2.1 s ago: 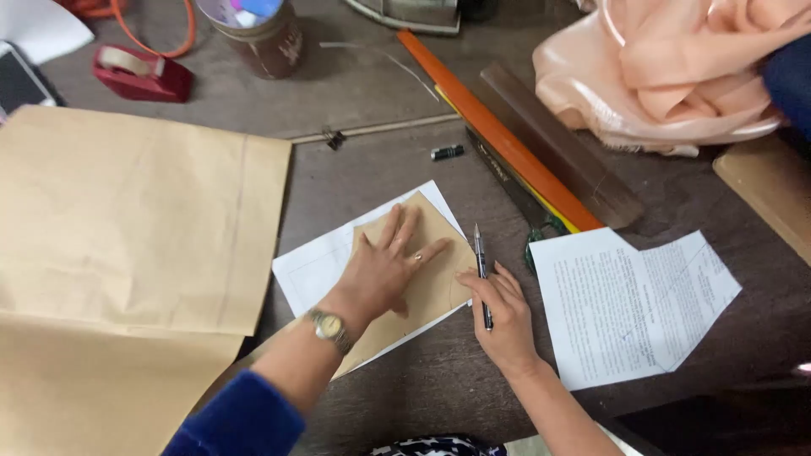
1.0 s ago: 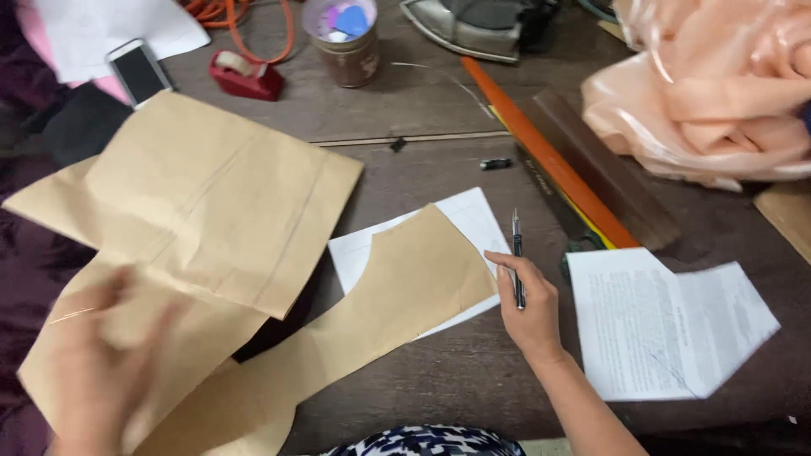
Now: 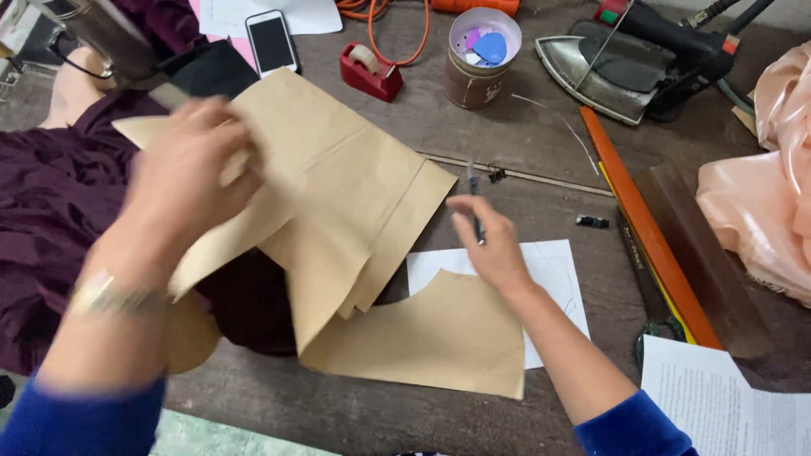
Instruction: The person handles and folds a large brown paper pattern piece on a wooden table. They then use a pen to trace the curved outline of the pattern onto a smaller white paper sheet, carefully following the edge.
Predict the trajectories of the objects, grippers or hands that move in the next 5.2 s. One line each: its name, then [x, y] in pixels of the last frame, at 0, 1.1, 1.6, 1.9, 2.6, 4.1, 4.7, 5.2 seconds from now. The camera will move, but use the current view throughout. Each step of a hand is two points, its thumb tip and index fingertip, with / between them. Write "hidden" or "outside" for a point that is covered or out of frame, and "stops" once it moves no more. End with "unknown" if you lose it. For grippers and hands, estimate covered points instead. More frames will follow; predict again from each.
large brown paper pattern: [310, 228] [321, 212] [319, 215] [334, 207] [510, 259] [589, 285] [616, 241] [589, 223]
black pen: [475, 205] [464, 137] [447, 164] [500, 186] [641, 311] [710, 360] [742, 318] [774, 275]
left hand: [253, 170]/[256, 161] [337, 297]/[330, 277] [315, 260]/[309, 259] [293, 257]/[291, 247] [388, 241]/[360, 215] [397, 283]/[374, 260] [470, 231]/[483, 213] [436, 284]/[399, 238]
right hand: [457, 219]/[448, 206] [437, 161]/[450, 139] [432, 175]/[433, 160] [473, 204]/[475, 178] [590, 280]/[599, 281] [667, 324]/[673, 314] [756, 312]/[727, 294] [712, 246]/[722, 226]

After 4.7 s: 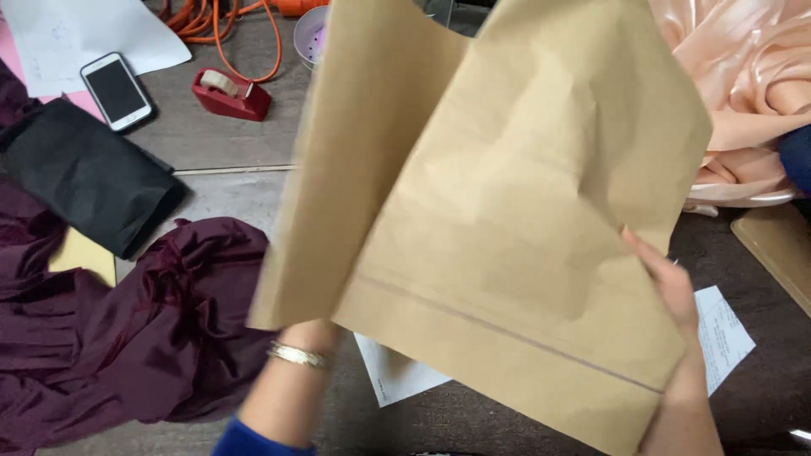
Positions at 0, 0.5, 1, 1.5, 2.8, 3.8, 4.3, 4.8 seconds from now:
large brown paper pattern: [494, 203] [467, 193] [467, 224] [490, 242] [365, 192] [513, 193] [556, 179] [502, 217]
black pen: [614, 242] [623, 197] [592, 266] [567, 316] [549, 270] hidden hidden hidden
left hand: [358, 232]/[368, 210] [345, 292]/[293, 258] [314, 169]/[275, 141] [356, 231]/[366, 244] [298, 208]/[305, 209] [390, 337]/[384, 337] [399, 252]/[433, 231] [303, 221]/[354, 180]
right hand: [625, 233]/[604, 223] [568, 186]/[575, 164] [549, 248]/[560, 232] [532, 294]/[548, 283] [505, 296]/[514, 267] [560, 217]/[549, 202] [671, 240]/[657, 212] [606, 281]/[596, 258]

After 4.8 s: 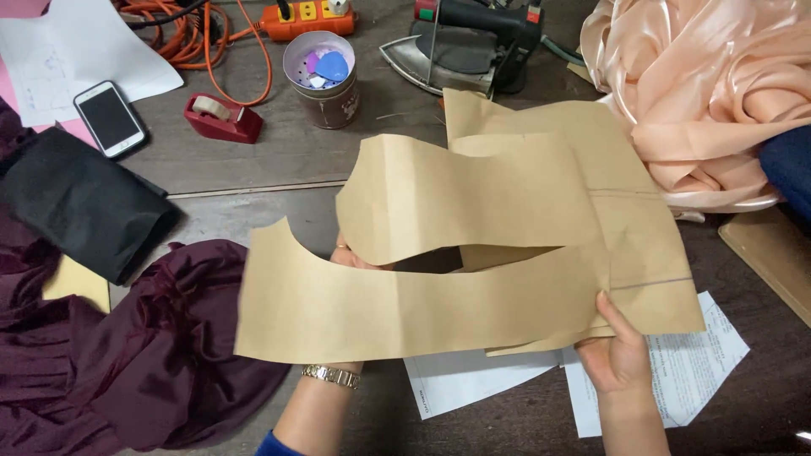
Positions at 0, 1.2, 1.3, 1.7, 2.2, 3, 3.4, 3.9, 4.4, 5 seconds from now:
large brown paper pattern: [494, 234] [568, 228] [572, 229] [519, 241] [508, 234] [511, 239] [497, 243] [508, 243] [467, 222] [550, 128]
black pen: hidden outside outside [720, 319] [726, 317] [698, 246] [711, 260] [706, 242] hidden hidden
left hand: [297, 246]/[347, 203] [627, 177]/[716, 216] [624, 195]/[698, 222] [601, 372]/[605, 372] [511, 283]/[489, 233] [504, 267]/[465, 252] [412, 262]/[404, 258] [459, 260]/[452, 241] [439, 266]/[423, 246] [542, 235]/[520, 185]
right hand: [599, 294]/[589, 271] [689, 315]/[792, 297] [751, 307]/outside [695, 302]/[711, 288] [699, 331]/[719, 282] [665, 232]/[669, 217] [696, 232]/[684, 233] [679, 219]/[681, 219] [716, 279]/[700, 272] [704, 245]/[709, 226]

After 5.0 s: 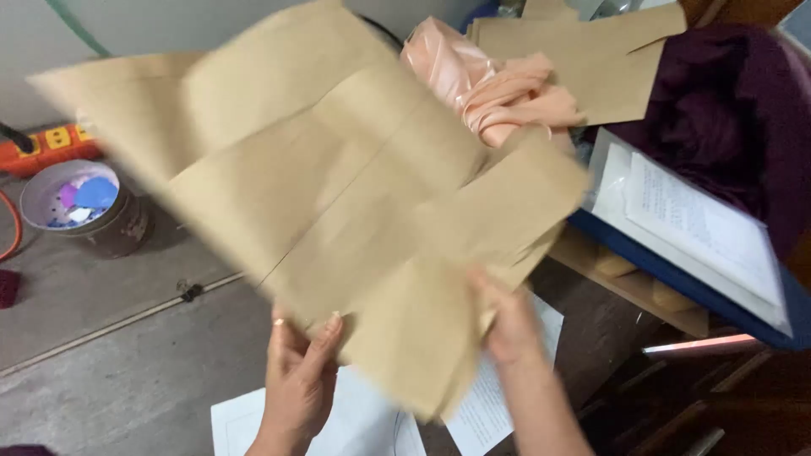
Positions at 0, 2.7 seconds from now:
large brown paper pattern: [342, 203] [670, 119]
folded brown paper pattern with ruled lines: [583, 61] [575, 40]
right hand: [474, 272]/[477, 252] [517, 47]/[534, 24]

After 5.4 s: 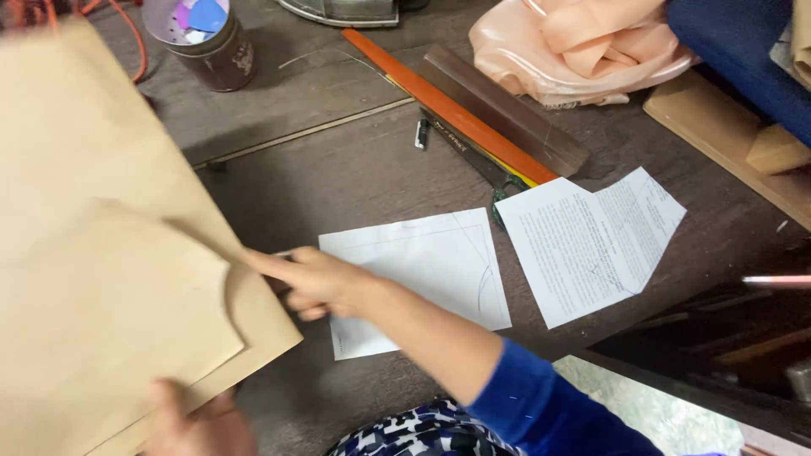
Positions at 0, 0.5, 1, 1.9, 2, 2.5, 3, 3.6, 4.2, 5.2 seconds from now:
folded brown paper pattern with ruled lines: [114, 260] [148, 277] [148, 277] [148, 277] [148, 277] [148, 277] [141, 274] [141, 265] [210, 233] [246, 230]
black pen: [334, 318] [540, 261] [497, 223] [488, 200] [488, 200] [488, 203] [490, 208] [457, 251] [398, 257] [481, 261]
white paper sheet with traced lines: [413, 281] [413, 281] [371, 255] [367, 257] [367, 257] [367, 257] [367, 257] [367, 257] [396, 252] [414, 239]
left hand: [180, 383]/[163, 361] [302, 383]/[307, 368] [338, 350]/[335, 333] [227, 363]/[204, 327] [238, 365]/[208, 323] [225, 354]/[195, 306] [213, 395]/[203, 318] [152, 373]/[167, 313] [316, 294]/[317, 257] [391, 280]/[407, 237]
right hand: [251, 250]/[250, 284] [510, 247]/[505, 257] [471, 174]/[449, 193] [479, 197]/[473, 187] [478, 197]/[473, 188] [477, 196]/[473, 190] [479, 203]/[475, 195] [437, 240]/[425, 219] [379, 283]/[377, 256] [463, 274]/[454, 257]

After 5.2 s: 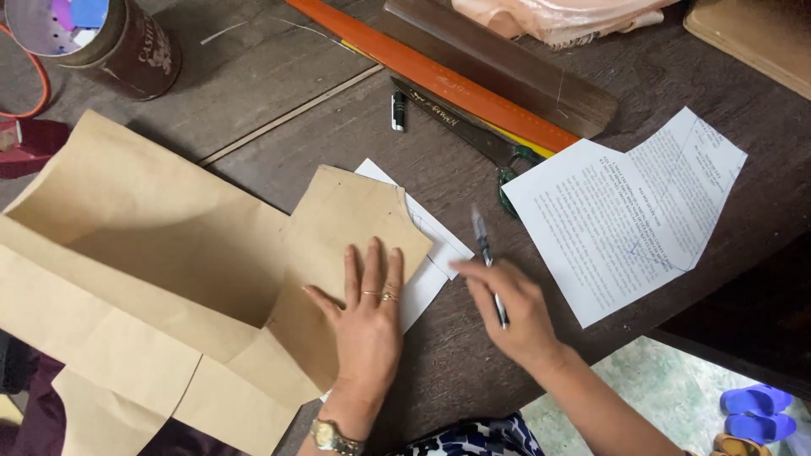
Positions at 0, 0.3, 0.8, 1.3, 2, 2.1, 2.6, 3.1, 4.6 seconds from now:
folded brown paper pattern with ruled lines: [190, 285] [206, 278] [214, 271] [214, 274] [219, 276] [220, 275] [225, 267] [224, 263] [218, 271]
black pen: [489, 269] [494, 246] [494, 253] [483, 246] [484, 246] [484, 245] [485, 244] [463, 235] [465, 232]
white paper sheet with traced lines: [405, 247] [414, 246] [421, 253] [405, 230] [405, 227] [401, 220] stops
left hand: [386, 299]/[395, 248] [395, 322]/[410, 269] [394, 318]/[406, 269] [405, 331]/[412, 282] [407, 334]/[432, 281] [409, 334]/[432, 281] [411, 334]/[434, 282] stops
right hand: [470, 286]/[456, 268] [474, 260]/[460, 244] [472, 270]/[460, 251] [461, 269]/[452, 252] [466, 263]/[451, 249] [466, 262]/[450, 249] [466, 261]/[452, 248] [438, 260]/[436, 242] [448, 271]/[435, 241]

